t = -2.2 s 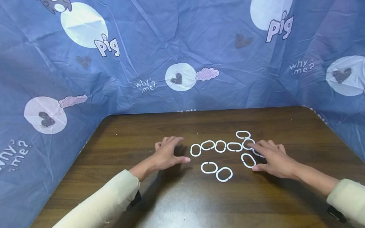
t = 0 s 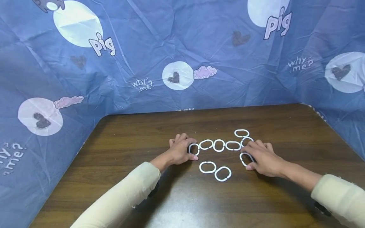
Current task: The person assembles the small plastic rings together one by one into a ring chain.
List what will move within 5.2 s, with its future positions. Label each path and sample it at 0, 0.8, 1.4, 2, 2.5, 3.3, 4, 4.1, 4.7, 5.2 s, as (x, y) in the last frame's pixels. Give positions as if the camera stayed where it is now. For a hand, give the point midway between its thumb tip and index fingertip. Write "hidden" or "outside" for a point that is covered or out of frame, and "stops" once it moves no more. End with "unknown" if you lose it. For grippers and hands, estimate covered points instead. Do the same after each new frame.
white plastic ring: (194, 149) (193, 150) (192, 150) (194, 146) (196, 144) (201, 147) (204, 147) (204, 148) stops
white plastic ring: (247, 160) (248, 159) (246, 159) (242, 146) (236, 144) (220, 146) (215, 147) stops
left hand: (195, 148) (193, 150) (194, 149) (197, 145) (199, 144) (204, 145) (207, 147) stops
right hand: (237, 158) (238, 157) (236, 158) (233, 145) (228, 143) (214, 144) (210, 146) (210, 146) (211, 149) (210, 149)

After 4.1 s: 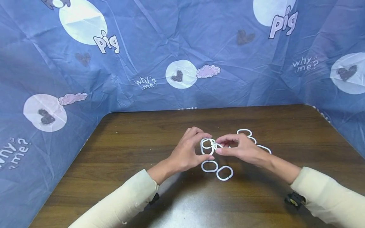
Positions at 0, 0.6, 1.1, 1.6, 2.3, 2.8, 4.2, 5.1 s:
white plastic ring: (207, 147) (207, 149) (207, 150) (207, 151) (205, 148) (204, 146) (217, 153) (214, 153)
white plastic ring: (217, 146) (218, 148) (217, 149) (213, 149) (208, 156) (210, 156) (211, 145) (209, 143)
left hand: (209, 146) (210, 147) (209, 148) (210, 150) (207, 146) (206, 144) (204, 143) (200, 140)
right hand: (213, 145) (213, 148) (213, 148) (211, 148) (208, 152) (209, 158) (213, 141) (221, 142)

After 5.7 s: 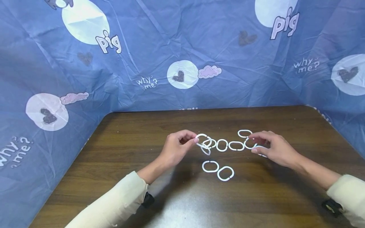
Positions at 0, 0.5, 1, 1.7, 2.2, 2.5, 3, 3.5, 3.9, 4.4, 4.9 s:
white plastic ring: (262, 151) (262, 151) (262, 151) (264, 152) (265, 152) (264, 152) (265, 155) (265, 153) (265, 154) (261, 142) (250, 132)
right hand: (244, 142) (254, 145) (257, 149) (255, 149) (256, 150) (256, 150) (257, 152) (257, 151) (256, 152) (253, 143) (243, 131)

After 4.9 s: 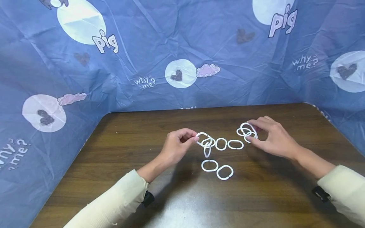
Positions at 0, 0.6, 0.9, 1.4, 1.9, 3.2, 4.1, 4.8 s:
white plastic ring: (207, 149) (206, 149) (207, 150) (208, 151) (208, 152) (212, 156) (205, 159) (205, 157)
white plastic ring: (204, 139) (204, 140) (205, 141) (206, 141) (207, 141) (214, 151) (207, 151) (205, 148)
white plastic ring: (248, 130) (233, 130) (224, 132) (218, 135) (215, 136) (212, 144) (210, 146) (209, 140)
left hand: (196, 136) (197, 137) (198, 138) (199, 139) (199, 140) (195, 140) (201, 142) (198, 141)
right hand: (242, 130) (227, 130) (219, 133) (213, 135) (210, 136) (212, 142) (208, 144) (219, 136)

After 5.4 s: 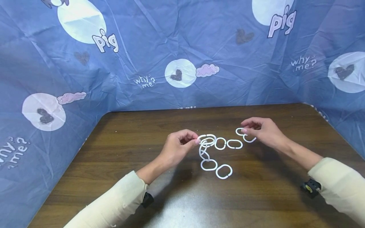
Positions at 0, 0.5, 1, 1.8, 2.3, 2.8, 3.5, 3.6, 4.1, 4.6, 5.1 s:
white plastic ring: (249, 137) (249, 137) (249, 137) (248, 137) (251, 129) (242, 128) (230, 132) (228, 133) (220, 137) (218, 140) (217, 141)
right hand: (237, 127) (245, 132) (243, 136) (243, 137) (244, 129) (235, 128) (223, 132) (221, 133) (213, 137) (211, 139) (210, 139)

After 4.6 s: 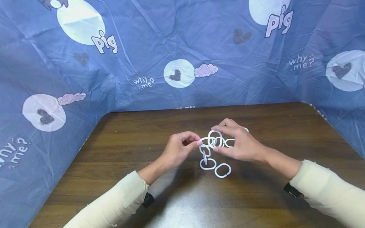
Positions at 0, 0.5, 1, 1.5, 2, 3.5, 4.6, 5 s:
white plastic ring: (215, 139) (215, 139) (213, 138) (213, 139) (210, 145) (208, 134) (202, 135) (202, 137)
left hand: (198, 141) (198, 142) (198, 143) (197, 144) (198, 148) (199, 140) (192, 133) (193, 133)
right hand: (209, 138) (209, 138) (207, 137) (207, 138) (206, 144) (204, 135) (239, 125) (242, 125)

